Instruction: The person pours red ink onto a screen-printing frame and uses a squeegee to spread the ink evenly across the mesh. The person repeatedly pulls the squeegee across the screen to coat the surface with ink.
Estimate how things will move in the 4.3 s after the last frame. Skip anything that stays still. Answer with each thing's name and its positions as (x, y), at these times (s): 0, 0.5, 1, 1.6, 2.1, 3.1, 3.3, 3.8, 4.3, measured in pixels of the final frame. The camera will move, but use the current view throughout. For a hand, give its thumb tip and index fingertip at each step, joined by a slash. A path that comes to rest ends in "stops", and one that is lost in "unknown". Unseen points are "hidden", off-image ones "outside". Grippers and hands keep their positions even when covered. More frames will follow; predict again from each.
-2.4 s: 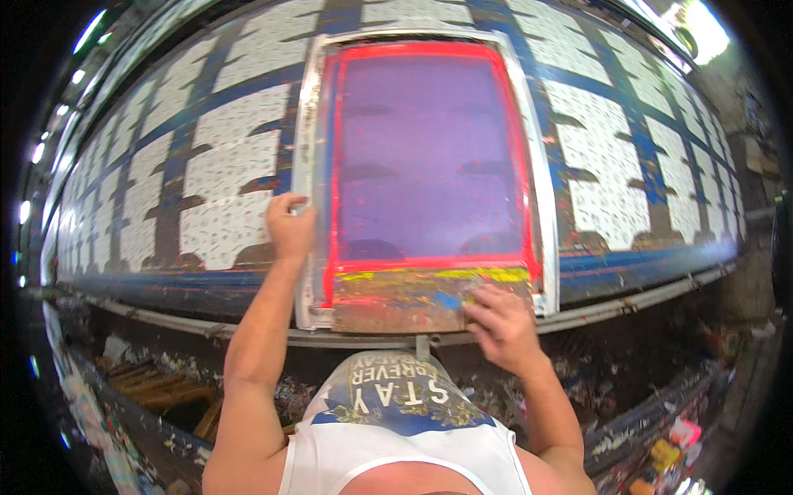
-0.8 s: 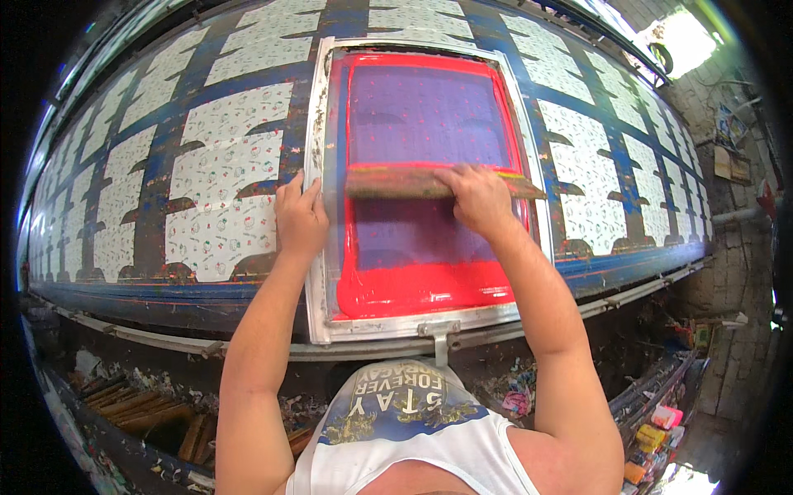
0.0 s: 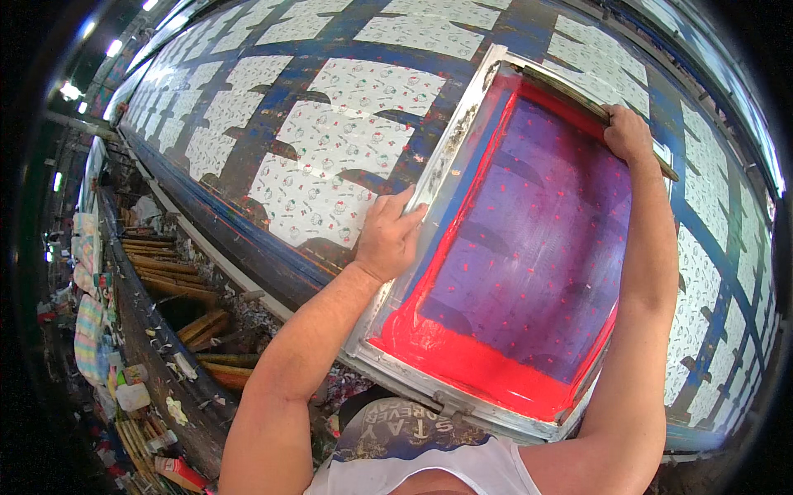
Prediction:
aluminum screen-printing frame with purple mesh: (530, 235) (530, 235) (530, 235) (530, 235) (540, 254) (576, 275) (610, 290) (663, 325) (668, 333)
paint-stained wooden squeegee: (597, 114) (580, 186) (522, 344) (494, 350) (484, 361) stops
left hand: (414, 225)/(424, 209) (417, 220)/(428, 203) (436, 212)/(440, 198) (433, 201)/(435, 191) (419, 201)/(415, 185) (408, 203)/(406, 192) (441, 210)/(439, 198) (574, 297)/(572, 287) (603, 323)/(602, 319)
right hand: (615, 126)/(604, 107) (598, 209)/(589, 198) (518, 390)/(507, 363) (491, 420)/(482, 394) (580, 400)/(606, 383) (608, 401)/(618, 389) (632, 405)/(640, 392) (665, 415)/(670, 406) (670, 418)/(674, 410)

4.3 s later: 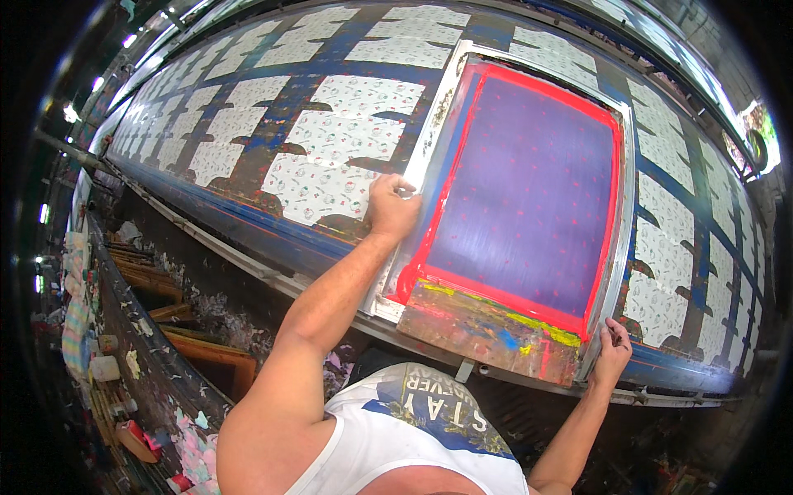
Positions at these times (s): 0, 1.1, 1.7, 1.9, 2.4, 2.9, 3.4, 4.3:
paint-stained wooden squeegee: (491, 334) (494, 330) (526, 319) (519, 331) (532, 252) (557, 131) (559, 104) (532, 248)
left hand: (415, 197)/(408, 192) (426, 195)/(414, 174) (439, 183)/(437, 167) (439, 183)/(441, 168) (432, 186)/(434, 169) (424, 189)/(428, 172) (420, 191)/(426, 174) (423, 176)/(423, 164)
right hand: (603, 330)/(607, 319) (515, 367)/(512, 348) (535, 336)/(517, 312) (524, 349)/(511, 324) (540, 261)/(528, 239) (564, 134)/(551, 118) (565, 105)/(556, 93) (541, 258)/(529, 240)

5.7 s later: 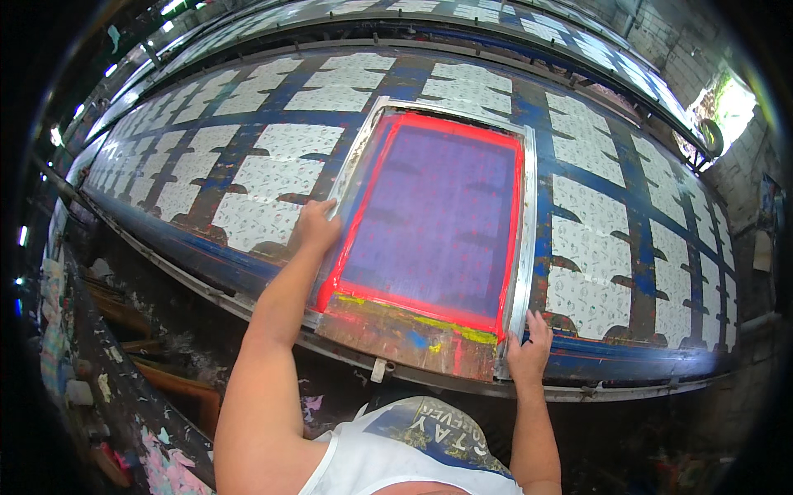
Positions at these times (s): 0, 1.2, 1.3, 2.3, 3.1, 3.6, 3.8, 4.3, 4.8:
aluminum screen-printing frame with purple mesh: (434, 225) (537, 242) (545, 242) (595, 268) (586, 271) stops
paint-stained wooden squeegee: (409, 338) (409, 338) (409, 338) (409, 338) (567, 371) (585, 352) (588, 362) (585, 322) (585, 202)
left hand: (334, 217)/(333, 202) (388, 218)/(385, 201) (399, 222)/(396, 206) (489, 254)/(482, 243) (503, 261)/(501, 243) (515, 259)/(512, 244) (517, 254)/(515, 243) (513, 255)/(514, 246) (510, 262)/(512, 253)
right hand: (515, 335)/(529, 312) (590, 330)/(597, 317) (597, 331)/(603, 319) (634, 352)/(640, 341) (596, 391)/(599, 375) (607, 359)/(598, 343) (610, 369)/(599, 354) (602, 327)/(596, 313) (598, 205)/(589, 193)

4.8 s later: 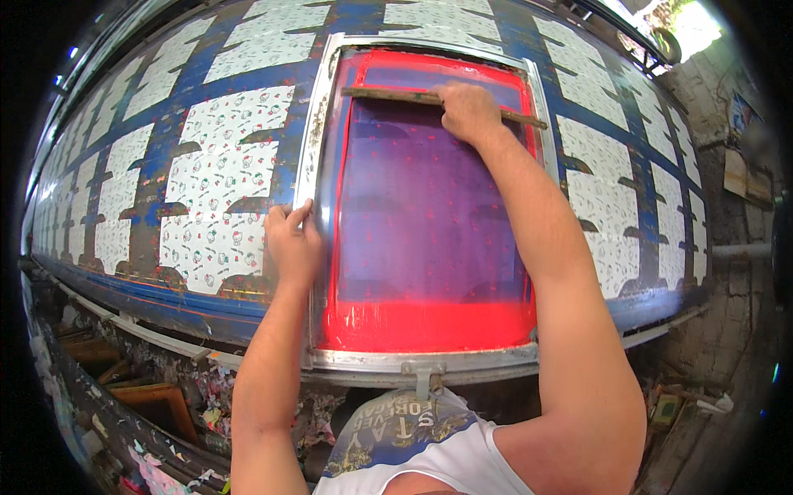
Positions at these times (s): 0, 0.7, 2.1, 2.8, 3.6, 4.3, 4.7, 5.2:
aluminum screen-printing frame with purple mesh: (428, 198) (428, 198) (428, 198) (435, 199) (475, 197) (587, 216) (597, 221) (601, 224)
paint-stained wooden squeegee: (446, 105) (449, 67) (428, 327) (430, 337) stops
left hand: (308, 215)/(310, 204) (304, 220)/(306, 206) (306, 199)/(299, 183) (294, 208)/(288, 192) (309, 197)/(303, 186) (485, 212)/(476, 202) (503, 217)/(495, 211) (513, 221)/(506, 216)
right hand: (449, 106)/(434, 93) (456, 65)/(442, 56) (442, 362)/(424, 342) (533, 311)/(541, 288) (577, 306)/(580, 291) (635, 292)/(633, 284) (643, 294)/(642, 285) (646, 295)/(645, 286)

